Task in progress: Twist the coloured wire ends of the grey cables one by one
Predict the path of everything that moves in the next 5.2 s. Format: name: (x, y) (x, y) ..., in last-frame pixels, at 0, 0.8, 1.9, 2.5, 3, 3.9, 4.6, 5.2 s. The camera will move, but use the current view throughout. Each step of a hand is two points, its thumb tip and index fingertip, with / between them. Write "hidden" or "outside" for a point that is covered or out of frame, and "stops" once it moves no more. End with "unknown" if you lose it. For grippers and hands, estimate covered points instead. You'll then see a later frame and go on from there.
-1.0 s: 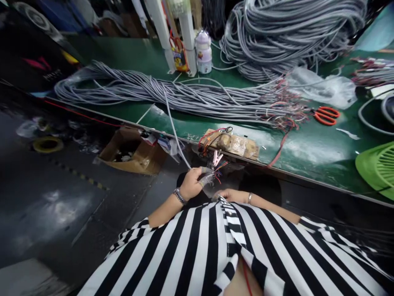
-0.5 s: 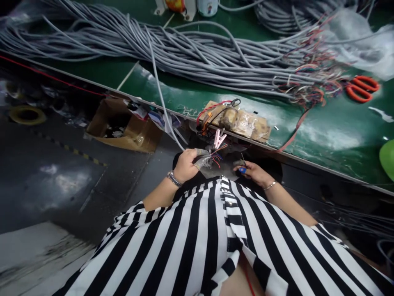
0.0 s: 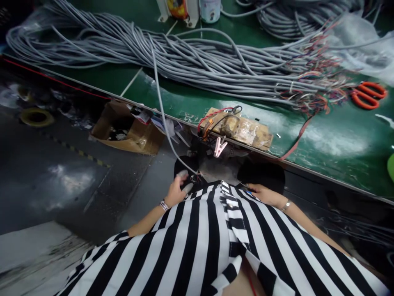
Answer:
thin dark pin tool: hidden hidden hidden (242, 169) (237, 167) (220, 168) (225, 165) (222, 166)
left hand: (192, 184)/(189, 174) (185, 193)/(186, 192) (206, 195)/(208, 191) (214, 176)/(216, 173) (211, 179)/(212, 171) (219, 173)/(219, 169) (222, 180)/(221, 170) (220, 176)/(220, 171)
right hand: (244, 193)/(243, 196) (259, 180)/(257, 180) (221, 195)/(218, 192) (238, 185)/(238, 182) (235, 181)/(234, 179) (223, 177)/(223, 177) (222, 180)/(224, 176) (225, 178)/(225, 177)

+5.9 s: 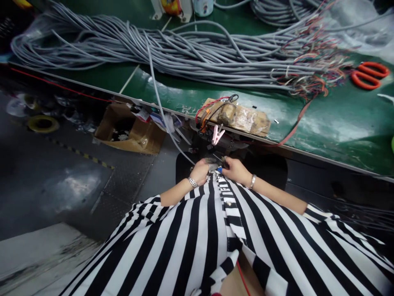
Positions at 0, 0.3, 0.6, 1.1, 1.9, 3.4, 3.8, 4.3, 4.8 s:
grey cable with coloured wire ends: (159, 104) (159, 104) (159, 104) (159, 104) (159, 104) (160, 110) (152, 108) (159, 91) (161, 98)
thin dark pin tool: (217, 158) (218, 161) (219, 158) (220, 158) (223, 155) (239, 157) (246, 157) (237, 154) (223, 150)
left hand: (220, 165)/(216, 161) (222, 172)/(216, 162) (220, 169)/(218, 163) (220, 168)/(219, 164) (222, 177)/(221, 161) (190, 168)/(194, 157) (197, 167)/(197, 165) (182, 149)/(192, 151) (200, 168)/(202, 165)
right hand: (223, 170)/(224, 168) (223, 172)/(224, 171) (220, 172)/(222, 170) (219, 173)/(224, 170) (219, 174)/(224, 168) (236, 165)/(237, 166) (244, 165)/(244, 171) (209, 162)/(207, 145) (205, 163)/(206, 152)

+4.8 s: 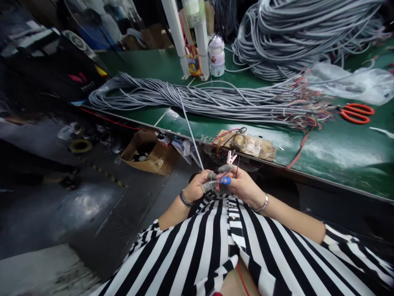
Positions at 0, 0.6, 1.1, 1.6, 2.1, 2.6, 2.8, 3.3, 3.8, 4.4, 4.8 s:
grey cable with coloured wire ends: (191, 132) (194, 136) (193, 136) (188, 136) (184, 137) (184, 132) (182, 133) (184, 134) (185, 134) (187, 132) (183, 131)
thin dark pin tool: (237, 170) (245, 167) (240, 164) (236, 167) (233, 170) (229, 173) (231, 173) (240, 171) (249, 170) (255, 161) (259, 156)
left hand: (217, 186)/(218, 184) (226, 190)/(225, 189) (223, 190)/(225, 189) (219, 179)/(221, 176) (217, 178)/(218, 176) (208, 170)/(208, 167) (210, 173)/(210, 170) (208, 173)/(209, 170) (216, 184)/(212, 180) (220, 188)/(220, 184) (223, 186)/(223, 182)
right hand: (223, 180)/(222, 171) (230, 181)/(232, 177) (227, 175)/(233, 173) unknown

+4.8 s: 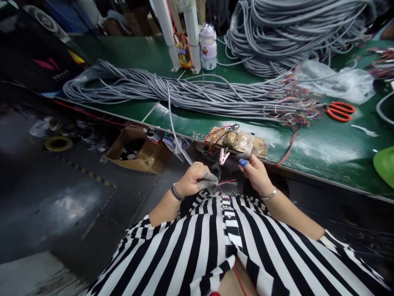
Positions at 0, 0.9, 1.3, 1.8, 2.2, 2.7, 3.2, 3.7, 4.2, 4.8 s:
thin dark pin tool: (251, 154) hidden hidden hidden hidden hidden hidden hidden (259, 155) (257, 143)
left hand: (215, 185)/(216, 181) (217, 167)/(218, 164) (216, 166)/(218, 165) (217, 168)/(219, 166) (216, 176)/(216, 175) (211, 182)/(212, 181) stops
right hand: (238, 160)/(238, 160) (230, 146)/(225, 158) (228, 145)/(227, 158) (228, 146)/(226, 158) (232, 153)/(226, 164) (231, 159)/(231, 174) (231, 165)/(232, 175) (230, 165)/(230, 174) (242, 158)/(237, 163) (235, 125)/(233, 126)

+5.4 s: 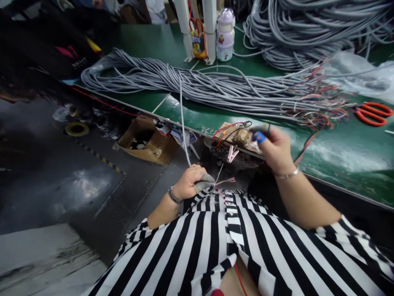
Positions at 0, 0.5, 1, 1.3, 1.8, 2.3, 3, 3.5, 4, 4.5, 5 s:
grey cable with coloured wire ends: (183, 126) (186, 125) (186, 123) (180, 120) (178, 118) (179, 118) (183, 119) (183, 118) (183, 120) (184, 124) (188, 123)
thin dark pin tool: (269, 129) (235, 171) hidden hidden hidden hidden hidden hidden hidden hidden hidden
left hand: (212, 186)/(213, 183) (221, 184)/(222, 181) (221, 185)/(221, 183) (215, 173)/(216, 170) (222, 164)/(223, 163) (226, 165)/(225, 165) (220, 176)/(221, 175) (221, 176)/(222, 175) (221, 175)/(221, 174) (217, 182)/(218, 180) (225, 183)/(221, 183)
right hand: (254, 134)/(250, 131) (225, 189)/(234, 192) (235, 168)/(241, 178) (244, 155)/(240, 167) (240, 146)/(231, 158) (240, 144)/(231, 155) (243, 156)/(234, 167) (251, 121)/(252, 121) (245, 115)/(251, 121) (258, 112)/(261, 120) (227, 176)/(233, 180)

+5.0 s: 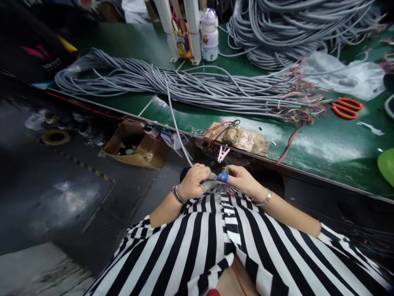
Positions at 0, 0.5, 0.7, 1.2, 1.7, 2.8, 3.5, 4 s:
grey cable with coloured wire ends: (175, 126) (171, 126) (169, 128) (174, 127) (152, 119) (166, 123) (168, 128) (168, 129)
left hand: (218, 184)/(214, 183) (194, 171)/(194, 167) (202, 172)/(203, 166) (205, 188)/(207, 193) (207, 174)/(210, 170) (215, 167)/(215, 163) (204, 182)/(207, 180) (205, 184)/(207, 183)
right hand: (219, 176)/(225, 180) (217, 188)/(215, 174) (202, 183)/(205, 170) (214, 191)/(213, 192) (239, 163)/(237, 168) (229, 146)/(224, 157) (235, 173)/(234, 177) (229, 172)/(234, 184)

